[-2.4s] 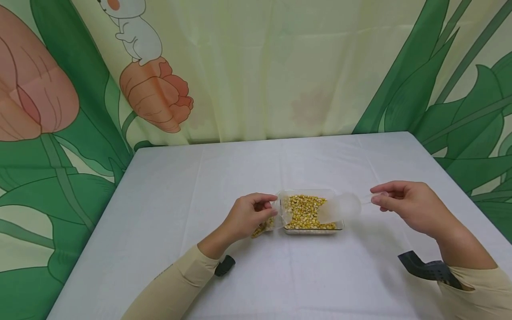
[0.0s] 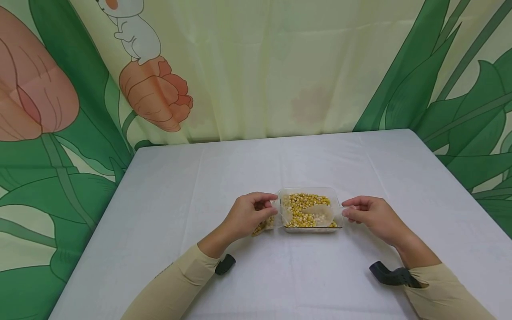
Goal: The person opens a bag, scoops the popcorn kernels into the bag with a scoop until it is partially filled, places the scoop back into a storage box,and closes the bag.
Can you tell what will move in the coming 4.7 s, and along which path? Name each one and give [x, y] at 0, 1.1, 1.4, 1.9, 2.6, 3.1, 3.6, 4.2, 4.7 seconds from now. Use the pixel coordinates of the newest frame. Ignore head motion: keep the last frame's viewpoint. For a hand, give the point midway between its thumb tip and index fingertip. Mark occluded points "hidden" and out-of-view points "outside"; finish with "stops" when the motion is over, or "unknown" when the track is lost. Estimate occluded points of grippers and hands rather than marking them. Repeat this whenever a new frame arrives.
translucent plastic scoop: [319, 213] [319, 213] [318, 212] [319, 211] [318, 205] [316, 202] [308, 203] [295, 204] [291, 203]
right hand: [345, 210] [348, 210] [347, 210] [349, 209] [357, 204] [354, 200] [342, 198] [328, 194] [323, 193]

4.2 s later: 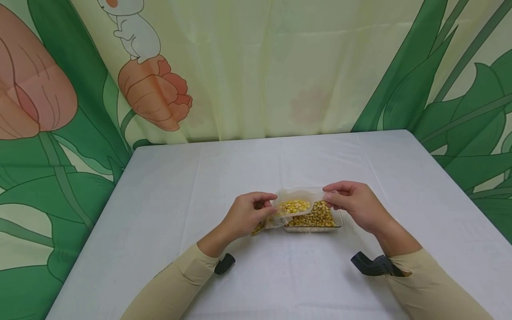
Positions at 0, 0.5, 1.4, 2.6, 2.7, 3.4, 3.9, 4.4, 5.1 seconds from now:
translucent plastic scoop: [294, 204] [291, 203] [298, 199] [332, 196] [333, 196] [339, 196] [340, 195] [334, 197] [326, 199]
right hand: [328, 194] [323, 193] [333, 189] [371, 190] [372, 190] [371, 190] [367, 190] [360, 191] [352, 192]

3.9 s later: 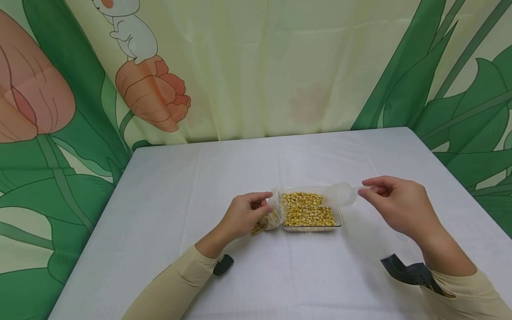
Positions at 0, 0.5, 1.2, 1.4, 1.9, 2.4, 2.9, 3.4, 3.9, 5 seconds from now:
translucent plastic scoop: [340, 195] [334, 196] [326, 198] [324, 198] [321, 200] [316, 201] [315, 201] [316, 202] [316, 202] [313, 195]
right hand: [366, 189] [359, 190] [352, 191] [351, 191] [348, 194] [342, 199] [342, 199] [348, 200] [352, 199] [351, 191]

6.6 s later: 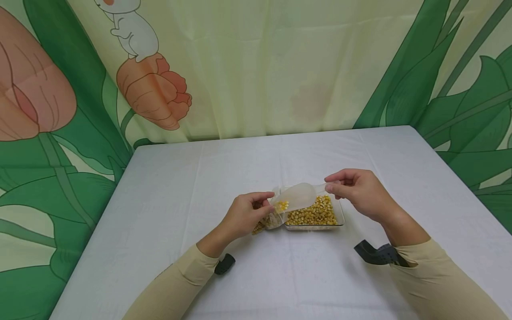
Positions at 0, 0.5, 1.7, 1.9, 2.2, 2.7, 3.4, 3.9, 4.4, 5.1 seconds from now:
translucent plastic scoop: [297, 197] [298, 197] [334, 196] [337, 198] [333, 203] [328, 207] [321, 209] [315, 212] [312, 212] [316, 209]
right hand: [330, 185] [332, 185] [365, 184] [365, 185] [359, 192] [354, 197] [346, 202] [340, 206] [338, 207] [348, 203]

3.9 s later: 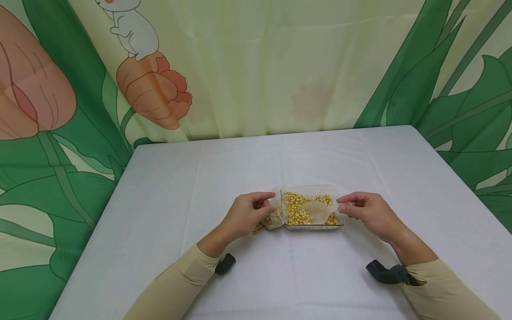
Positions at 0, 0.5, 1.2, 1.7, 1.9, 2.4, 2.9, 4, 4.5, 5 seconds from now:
translucent plastic scoop: [316, 212] [313, 212] [317, 209] [322, 201] [323, 200] [312, 197] [301, 199] [293, 200] [296, 197] [299, 195]
right hand: [341, 205] [339, 207] [349, 202] [358, 197] [359, 195] [349, 190] [333, 189] [324, 187] [326, 185] [331, 183]

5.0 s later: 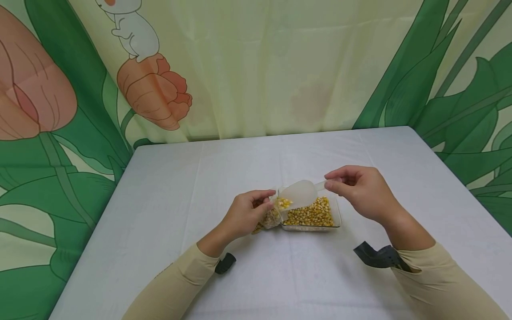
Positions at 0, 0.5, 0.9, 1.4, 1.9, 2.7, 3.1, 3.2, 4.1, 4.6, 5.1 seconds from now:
translucent plastic scoop: [298, 195] [301, 194] [306, 191] [315, 192] [318, 200] [313, 205] [316, 207] [316, 207] hidden hidden hidden
right hand: [330, 182] [334, 181] [343, 180] [350, 181] [346, 188] [340, 198] [344, 187] [343, 185] [293, 205] [285, 208] [285, 206]

